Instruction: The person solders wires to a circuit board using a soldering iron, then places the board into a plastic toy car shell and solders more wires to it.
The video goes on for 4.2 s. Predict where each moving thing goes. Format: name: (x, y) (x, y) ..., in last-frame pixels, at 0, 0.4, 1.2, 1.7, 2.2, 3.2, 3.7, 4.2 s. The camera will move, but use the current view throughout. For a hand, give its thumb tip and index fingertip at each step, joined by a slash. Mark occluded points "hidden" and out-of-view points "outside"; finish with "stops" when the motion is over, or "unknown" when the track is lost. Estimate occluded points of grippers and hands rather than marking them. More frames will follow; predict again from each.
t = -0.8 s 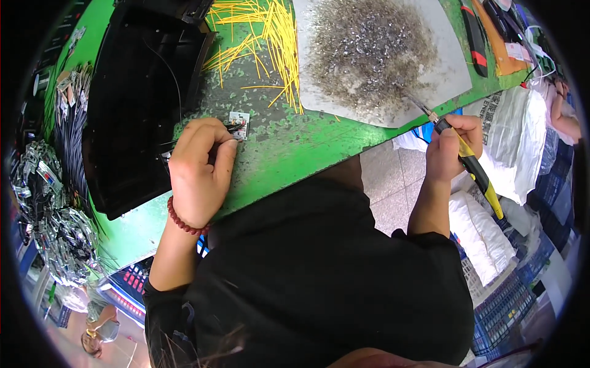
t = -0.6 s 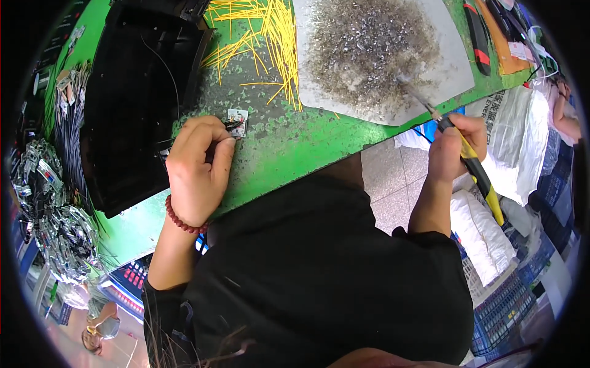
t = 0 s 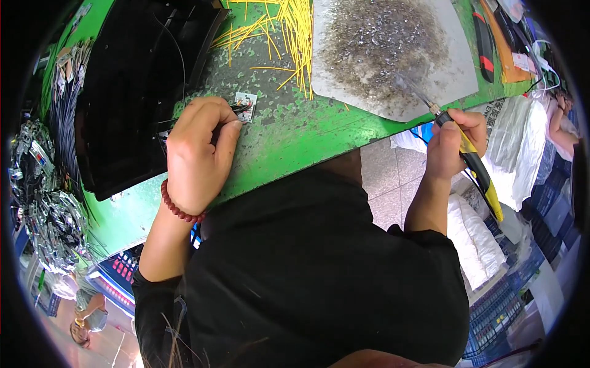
yellow and black soldering iron: (466, 149) (467, 144) (358, 155) (362, 154) (370, 146) (357, 146) (363, 148) (303, 128)
left hand: (230, 122)/(228, 120) (232, 121)/(229, 119) (240, 115)/(235, 115) (240, 114)/(235, 115) (239, 117)/(235, 117) (240, 114)/(235, 115) (240, 116)/(236, 117) (225, 125)/(217, 127)
right hand: (449, 121)/(453, 114) (456, 124)/(456, 114) (320, 141)/(330, 125) (326, 145)/(341, 125) (332, 138)/(346, 117) (317, 141)/(331, 122) (331, 139)/(347, 119) (272, 122)/(242, 112)

